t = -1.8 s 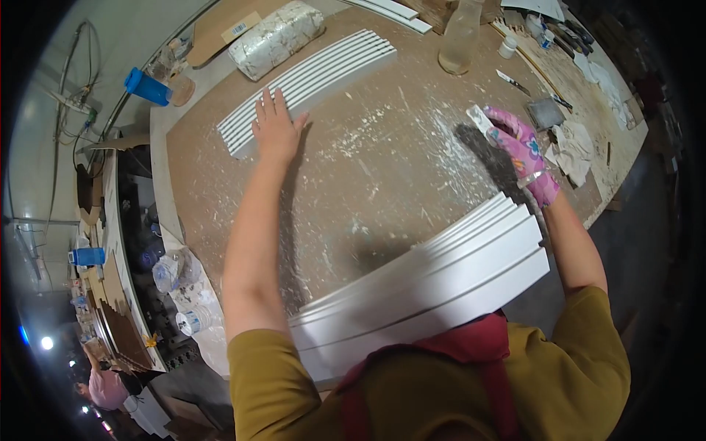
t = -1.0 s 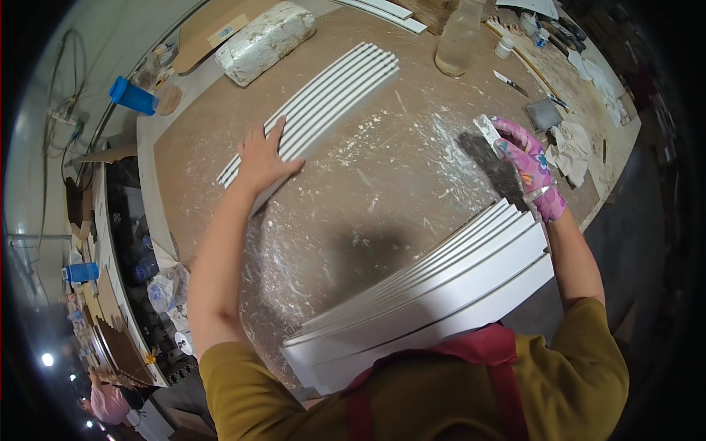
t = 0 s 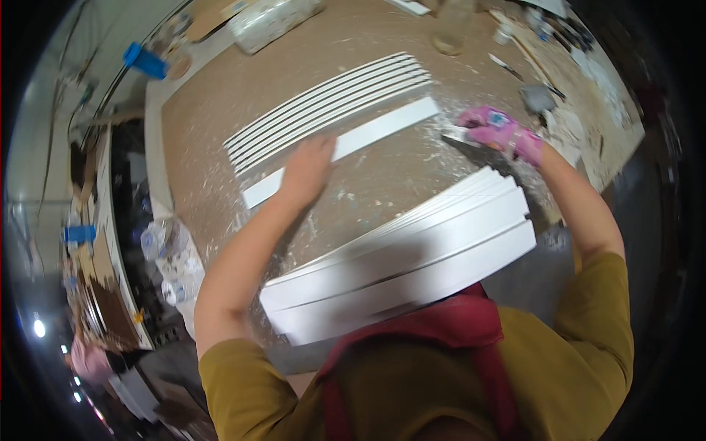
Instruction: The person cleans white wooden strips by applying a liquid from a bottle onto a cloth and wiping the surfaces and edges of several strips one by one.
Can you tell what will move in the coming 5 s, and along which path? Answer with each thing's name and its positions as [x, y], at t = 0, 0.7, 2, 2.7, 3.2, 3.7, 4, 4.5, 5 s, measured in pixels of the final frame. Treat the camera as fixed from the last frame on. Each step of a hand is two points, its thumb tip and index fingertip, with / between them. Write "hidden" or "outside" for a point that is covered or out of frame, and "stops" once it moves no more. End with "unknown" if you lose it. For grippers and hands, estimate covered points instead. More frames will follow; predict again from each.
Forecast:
small white folded pad: [457, 135] [254, 170] [274, 172] [494, 147] [273, 214] [388, 67] [503, 100] [511, 115] [528, 140]
white wooden strip: [342, 146] [360, 182] [362, 181] [384, 152] [370, 162] [352, 162] [362, 191] [402, 254] [399, 248]
left hand: [335, 165]/[335, 140] [406, 163]/[411, 149] [394, 167]/[400, 149] [375, 170]/[375, 146] [383, 160]/[384, 149] [358, 178]/[348, 151] [359, 217]/[350, 186] [379, 286]/[384, 248] [382, 274]/[376, 236]
right hand: [470, 136]/[461, 125] [272, 188]/[269, 179] [276, 170]/[285, 166] [505, 150]/[500, 137] [273, 214]/[277, 202] [406, 81]/[386, 55] [515, 114]/[510, 92] [527, 133]/[519, 112] [542, 160]/[539, 134]

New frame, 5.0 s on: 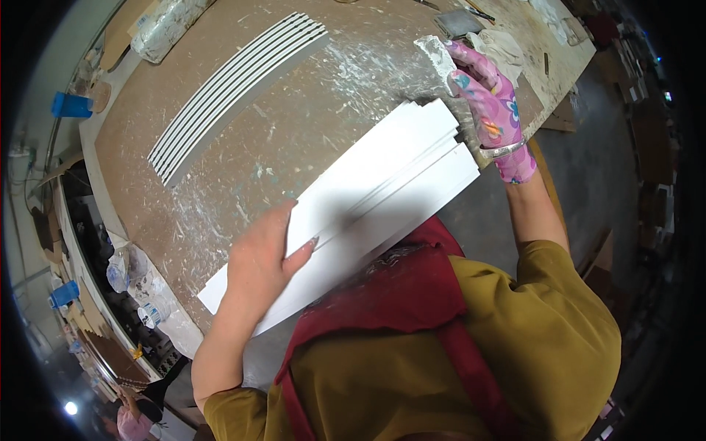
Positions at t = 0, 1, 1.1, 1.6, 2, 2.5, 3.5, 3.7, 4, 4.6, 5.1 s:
small white folded pad: [437, 57] [481, 83] [480, 84] [475, 89] [472, 91] [470, 90] [484, 85] [404, 35] [366, 33] [340, 41] [272, 78]
white wooden strip: [322, 212] [298, 209] [298, 209] [314, 190] hidden hidden hidden hidden hidden hidden hidden
white wooden strip: hidden hidden hidden hidden hidden hidden hidden hidden [252, 111] [252, 111] [276, 139]
left hand: [309, 244]/[290, 207] [288, 318]/[258, 299] [289, 320]/[262, 302] [270, 263]/[242, 231] [296, 297]/[270, 264] [315, 316]/[290, 280] [303, 305]/[277, 239] [237, 137]/[199, 104] [265, 141]/[245, 110] [256, 131]/[244, 106] [283, 145]/[282, 126]
right hand: [460, 74]/[450, 48] [496, 105]/[484, 86] [494, 110]/[485, 88] [495, 119]/[490, 88] [488, 116]/[484, 91] [481, 114]/[484, 88] [492, 127]/[492, 91] [424, 36]/[409, 27] [374, 32]/[368, 25] [347, 40]/[341, 33] [289, 74]/[271, 64]

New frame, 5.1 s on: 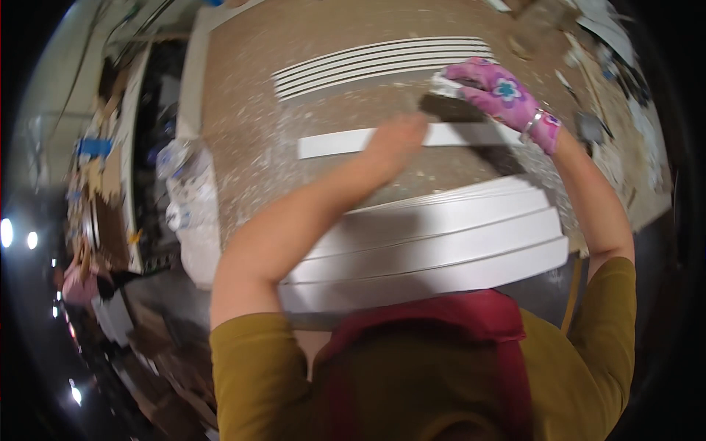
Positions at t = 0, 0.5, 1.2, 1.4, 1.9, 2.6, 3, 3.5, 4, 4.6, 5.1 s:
small white folded pad: [446, 85] [286, 104] [523, 123] [523, 110] [547, 114] [583, 123] [575, 151] [577, 125] [547, 135] [521, 107] [497, 88]
white wooden strip: [409, 135] [395, 143] [411, 114] [409, 114] [390, 121] [379, 98] [416, 214] hidden hidden hidden hidden
left hand: [413, 144]/[421, 127] [432, 127]/[436, 113] [395, 128]/[400, 106] [395, 129]/[399, 107] [413, 112]/[418, 98] [353, 127]/[353, 96] [406, 237]/[412, 198] [351, 230]/[350, 180] [288, 168]/[283, 136] [402, 136]/[405, 103] [392, 107]/[391, 83]
right hand: [463, 92]/[451, 72] [298, 121]/[303, 111] [531, 135]/[529, 120] [532, 121]/[526, 115] [303, 127]/[300, 121] [594, 136]/[593, 116] [586, 169]/[586, 142] [589, 155]/[586, 131] [564, 145]/[554, 124] [534, 114]/[529, 104] [506, 99]/[503, 88]

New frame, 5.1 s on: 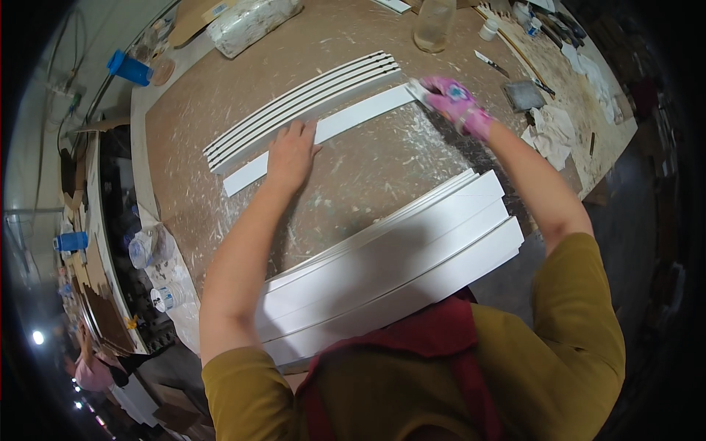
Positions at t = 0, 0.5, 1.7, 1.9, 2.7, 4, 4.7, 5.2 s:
small white folded pad: [419, 93] [242, 214] [414, 100] [245, 181] [528, 80] [416, 88] [237, 210] [449, 69]
white wooden strip: [320, 130] [328, 171] [322, 151] [336, 152] [314, 213] hidden hidden hidden
white wooden strip: hidden hidden hidden hidden hidden [315, 127] [324, 173] [332, 156]
left hand: [319, 147]/[312, 125] [323, 152]/[331, 137] [327, 159]/[329, 139] [343, 157]/[343, 140] [312, 242]/[300, 200] [314, 141]/[309, 120] [355, 163]/[357, 145] [322, 171]/[318, 149]
right hand: [431, 101]/[427, 90] [257, 209]/[247, 201] [423, 107]/[409, 97] [260, 174]/[250, 169] [541, 93]/[537, 68] [426, 95]/[421, 86] [241, 212]/[240, 205] [453, 74]/[444, 65]

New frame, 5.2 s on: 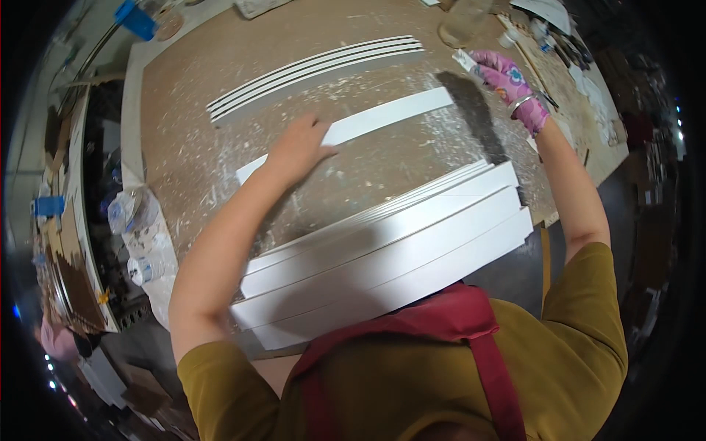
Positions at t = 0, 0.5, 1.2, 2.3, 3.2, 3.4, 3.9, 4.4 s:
small white folded pad: [467, 63] [449, 99] [260, 111] [500, 96] [444, 103] [410, 81] [437, 77] [456, 75]
white wooden strip: [343, 130] [336, 131] [329, 134] hidden hidden hidden hidden hidden
white wooden strip: hidden hidden hidden hidden [328, 108] [338, 128] [329, 138] [347, 107]
left hand: [331, 143]/[329, 121] [325, 149]/[324, 132] [326, 140]/[323, 122] [305, 104]/[290, 75] [329, 121]/[325, 98] [350, 137]/[348, 118] [360, 126]/[360, 109] [329, 126]/[327, 105]
right hand: [470, 69]/[461, 59] [458, 105]/[447, 93] [297, 105]/[279, 97] [516, 108]/[510, 88] [454, 107]/[446, 92] [423, 90]/[410, 73] [237, 150]/[238, 141] [458, 74]/[452, 68]

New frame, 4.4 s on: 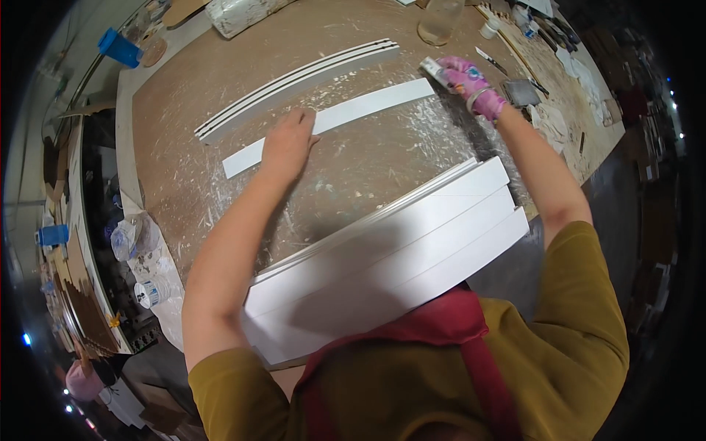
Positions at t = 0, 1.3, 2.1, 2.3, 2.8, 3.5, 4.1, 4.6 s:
small white folded pad: [435, 72] hidden [445, 71] [440, 69] [418, 94] [309, 138] [215, 191] [352, 18]
bundle of white wooden strips: [293, 83] [293, 83] [289, 87] [296, 101] [297, 111] [309, 144] [316, 139] [317, 124]
white wooden strip: [327, 119] [282, 151] hidden hidden hidden hidden hidden hidden
left hand: [312, 140]/[307, 120] [270, 190]/[257, 161] [295, 105]/[281, 78] [301, 115]/[287, 89] [306, 121]/[291, 105] [346, 128]/[348, 115] [344, 137]/[346, 121] [326, 131]/[315, 101]
right hand: [436, 71]/[430, 65] [400, 55]/[380, 31] [461, 79]/[453, 66] [453, 72]/[446, 63] [429, 97]/[426, 84] [219, 166]/[217, 160] [225, 190]/[221, 187] [360, 22]/[348, 11]

